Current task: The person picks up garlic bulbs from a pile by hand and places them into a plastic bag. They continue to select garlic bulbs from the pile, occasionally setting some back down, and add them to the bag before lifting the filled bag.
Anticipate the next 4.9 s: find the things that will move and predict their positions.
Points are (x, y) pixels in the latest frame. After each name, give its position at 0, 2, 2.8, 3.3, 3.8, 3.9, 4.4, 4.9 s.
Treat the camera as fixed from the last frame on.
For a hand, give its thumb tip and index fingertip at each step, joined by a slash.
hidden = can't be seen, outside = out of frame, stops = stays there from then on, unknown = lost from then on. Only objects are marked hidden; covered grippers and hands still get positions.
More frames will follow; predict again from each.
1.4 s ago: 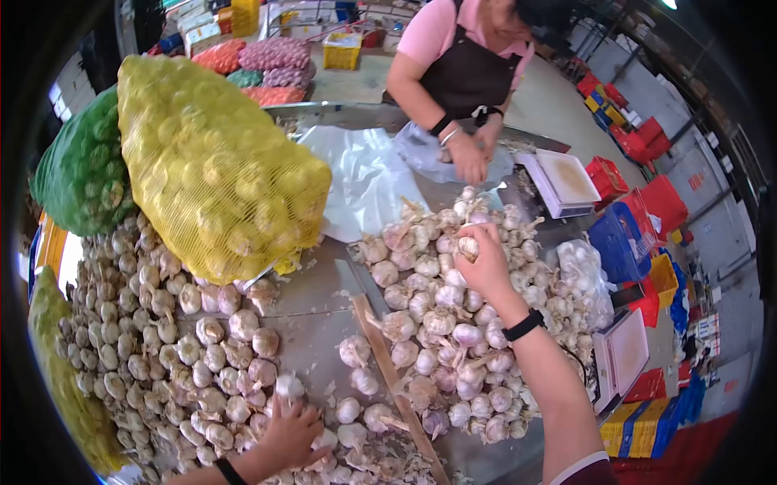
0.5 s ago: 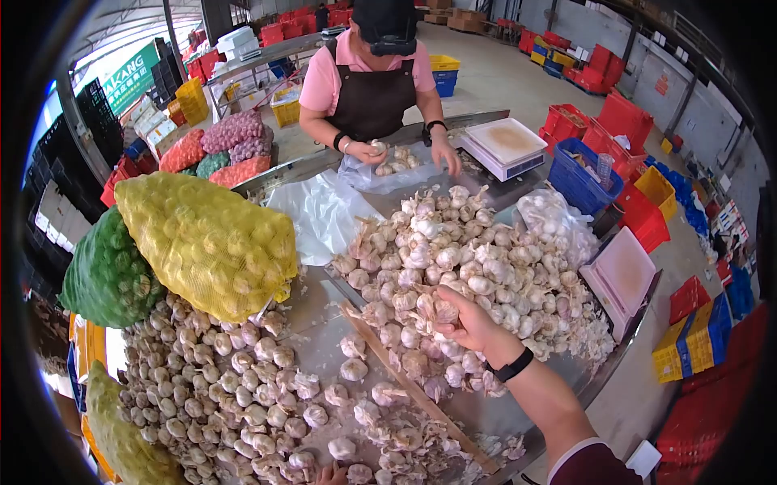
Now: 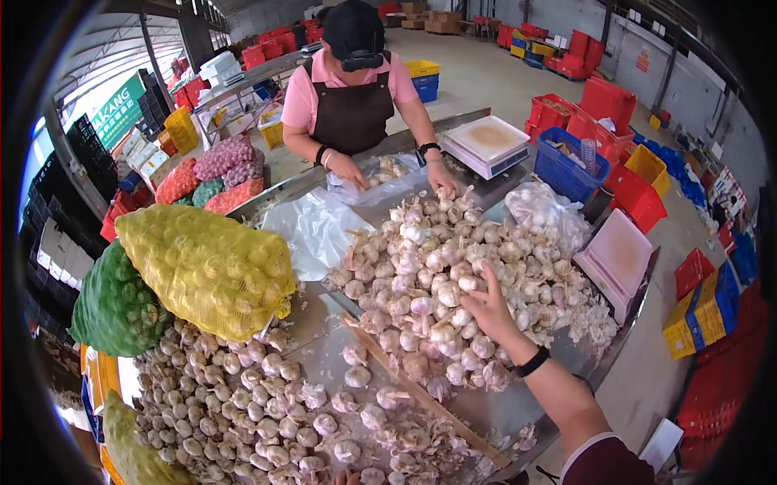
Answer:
translucent plastic bag: hidden (251, 329) outside (408, 483) (484, 465) (514, 442) (568, 371) (570, 405)
left hand: outside/(357, 475) (352, 477)/(344, 470) outside outside (414, 465)/(414, 460) (425, 455)/(426, 451) (566, 408)/(563, 408) (475, 451)/(482, 447)
right hand: (466, 293)/(485, 263) (291, 345)/(299, 351) (420, 458)/(412, 449) (422, 455)/(415, 455) (516, 442)/(508, 443) (534, 420)/(530, 424) (564, 404)/(557, 410) (596, 349)/(599, 345)

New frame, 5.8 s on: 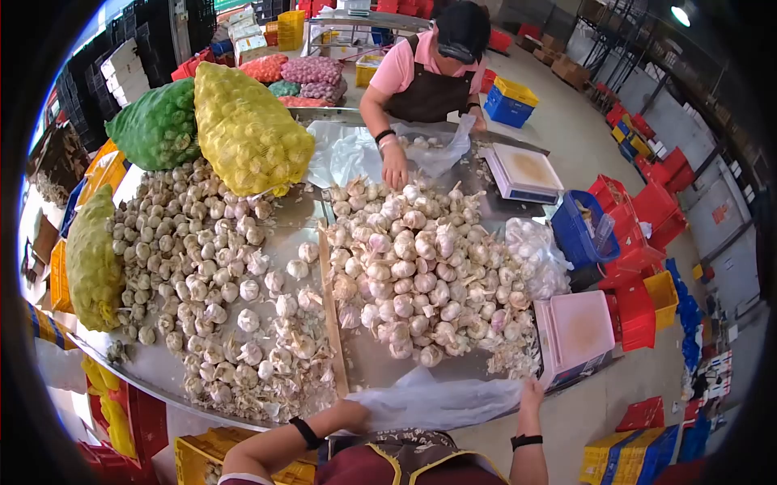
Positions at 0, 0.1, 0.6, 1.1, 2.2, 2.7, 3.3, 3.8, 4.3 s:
translucent plastic bag: (435, 403) (429, 398) (418, 385) stops
garlic bulb: hidden hidden hidden (401, 305) (394, 392) stops
garlic bulb: hidden hidden hidden (433, 328) (440, 386) stops
garlic bulb: hidden hidden hidden hidden (398, 328) (394, 344) (420, 389) (426, 394) (426, 394)
garlic bulb: hidden hidden hidden hidden hidden (441, 335) (467, 370) (465, 387) hidden
garlic bulb: hidden hidden hidden hidden hidden hidden (428, 352) (428, 352) (419, 338)
left hand: (366, 428)/(369, 421) (373, 428)/(379, 417) (401, 402)/(403, 400) (409, 308)/(396, 299) (407, 342)/(402, 320) (392, 339)/(403, 330) (429, 394)/(431, 384) (421, 363)/(416, 351) (385, 314)/(382, 300)
right hand: (523, 378)/(521, 377) (521, 381)/(523, 374) (433, 397)/(437, 392) (432, 335)/(433, 315) (433, 384)/(440, 378) (437, 342)/(441, 325) (472, 356)/(468, 354) (461, 382)/(466, 371) (418, 348)/(416, 328)

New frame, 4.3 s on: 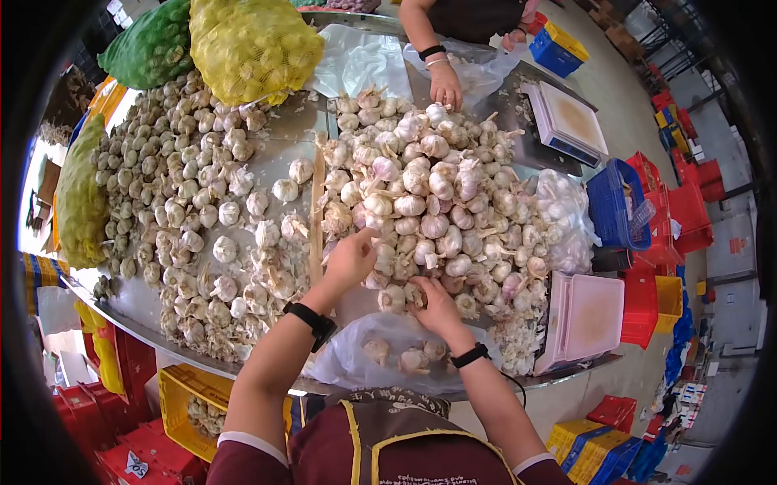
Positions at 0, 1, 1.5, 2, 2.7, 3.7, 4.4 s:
garlic bulb: (369, 247) (355, 292) (403, 356) (406, 360) hidden hidden hidden
garlic bulb: (415, 295) (389, 298) (431, 321) (448, 372) hidden hidden hidden
garlic bulb: hidden hidden (420, 293) (442, 337) (380, 358) hidden hidden
garlic bulb: hidden hidden (382, 278) (382, 278) (382, 278) (382, 299) (414, 346)
left hand: (380, 260)/(379, 241) (349, 266)/(371, 287) (409, 365)/(411, 340) (355, 396)/(357, 387) (349, 426)/(342, 421) (382, 319)/(379, 282) (370, 260)/(370, 264)
right hand: (413, 305)/(414, 281) (390, 309)/(400, 280) (420, 293)/(414, 280) (451, 344)/(426, 323) (373, 357)/(374, 342) (392, 302)/(381, 285) (417, 320)/(401, 325)

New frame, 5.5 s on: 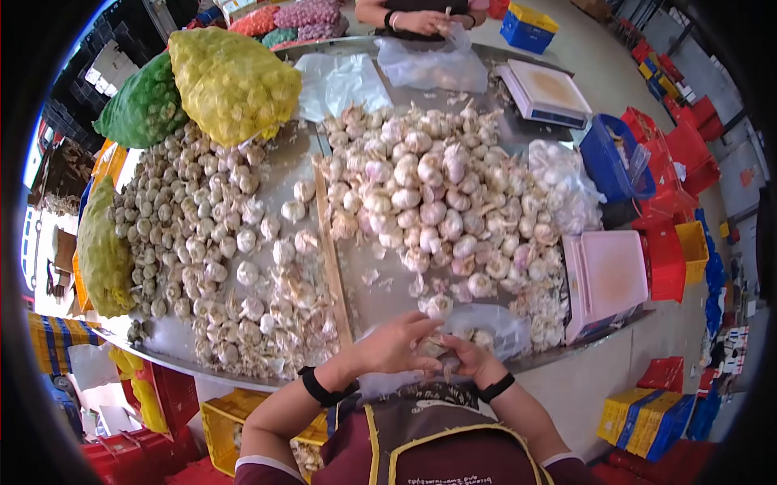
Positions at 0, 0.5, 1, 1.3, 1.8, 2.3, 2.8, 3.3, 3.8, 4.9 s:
translucent plastic bag: (449, 346) (433, 349) (435, 347) (431, 350) (431, 350) (431, 350) (431, 350) (431, 350) (431, 350) (444, 352)
garlic bulb: (447, 360) (442, 360) (398, 369) hidden hidden hidden hidden hidden hidden hidden
garlic bulb: (429, 346) (424, 362) (395, 355) hidden hidden hidden hidden hidden hidden hidden
garlic bulb: hidden hidden hidden hidden (382, 228) (428, 326) (427, 332) (460, 341) (440, 355) (483, 379)
garlic bulb: hidden hidden hidden hidden hidden (385, 234) (406, 300) (443, 315) (416, 334) (471, 359)
left hand: (436, 367)/(440, 327) (372, 409)/(375, 402) (364, 423)/(371, 416) (384, 397)/(395, 385) (393, 231)/(370, 218) (394, 244)/(379, 227) (408, 310)/(405, 285) (401, 313)/(411, 286) (397, 277)/(413, 285) (419, 381)/(420, 371)
right hand: (445, 332)/(418, 341) (443, 371)/(432, 354) (402, 396)/(386, 367) (443, 370)/(447, 356) (440, 331)/(443, 320) (439, 293)/(422, 311) (433, 294)/(406, 299) (459, 319)/(442, 297) (433, 332)/(412, 318) (478, 350)/(462, 353)

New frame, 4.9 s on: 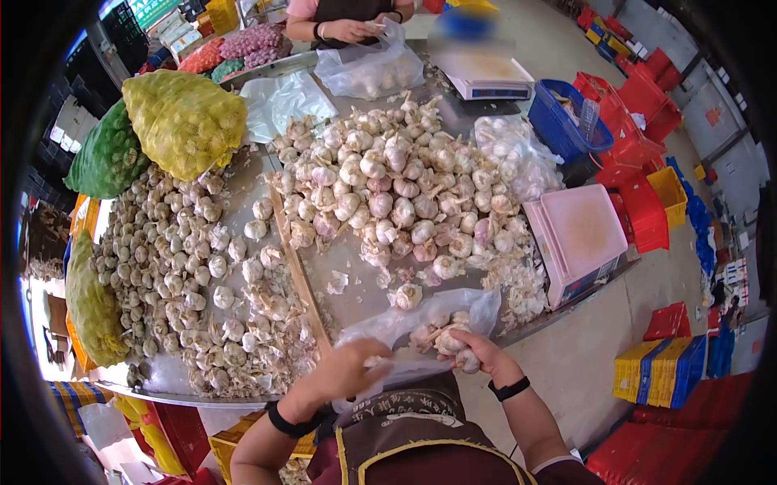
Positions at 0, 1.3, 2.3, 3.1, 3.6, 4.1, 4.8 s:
translucent plastic bag: (415, 336) (434, 328) (427, 330) stops
garlic bulb: hidden hidden (372, 246) (411, 309) (432, 318) (424, 339) (447, 350)
garlic bulb: hidden hidden hidden (324, 191) (404, 300) (393, 321) (405, 331)
garlic bulb: hidden hidden (323, 236) (323, 236) (342, 243) (339, 261) (430, 324)
left hand: (390, 367)/(389, 357) (360, 404)/(368, 396) (367, 235)/(372, 228) (315, 198)/(318, 193) (351, 246)/(344, 239) (341, 242)/(348, 247) (383, 210)/(360, 202)
right hand: (453, 330)/(440, 336) (497, 322)/(515, 268) (408, 242)/(387, 248) (420, 256)/(382, 276) (421, 284)/(397, 289) (413, 307)/(388, 308) (449, 304)/(414, 322)

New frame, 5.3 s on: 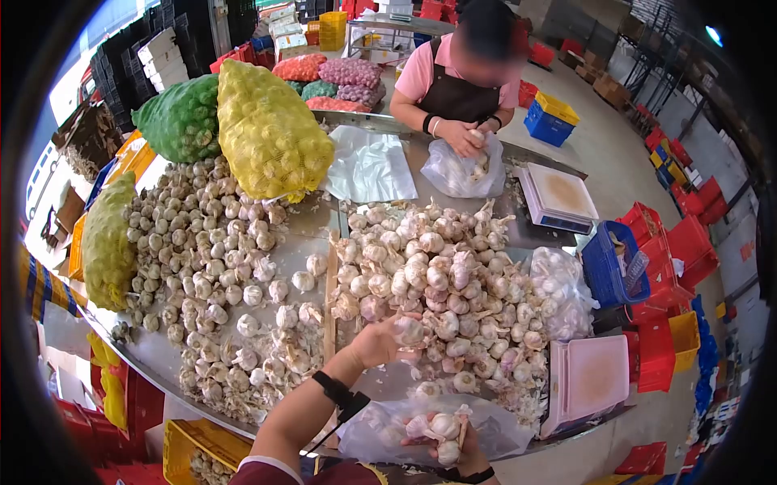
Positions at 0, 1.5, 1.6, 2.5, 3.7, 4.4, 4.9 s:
garlic bulb: (448, 452) (396, 438) (395, 438) hidden hidden hidden hidden
garlic bulb: (419, 427) (417, 409) hidden hidden hidden hidden hidden
garlic bulb: (444, 426) (405, 425) (397, 419) hidden hidden hidden hidden
garlic bulb: (408, 330) (376, 426) (376, 426) hidden hidden hidden hidden
garlic bulb: hidden hidden hidden (368, 311) (417, 408) (416, 414) (394, 417)
garlic bulb: hidden hidden hidden hidden (361, 310) (367, 316) (360, 345)
left hand: (401, 320)/(419, 318) (363, 460)/(367, 438) (358, 455)/(358, 436) (375, 323)/(361, 310) (366, 318)/(359, 313) (359, 291)/(379, 298) (348, 313)/(376, 328)
right hand: (467, 412)/(430, 416) (404, 438)/(402, 414) (404, 433)/(398, 409) (400, 414)/(398, 404) (427, 396)/(414, 390) (428, 398)/(411, 392) (415, 390)/(385, 394)

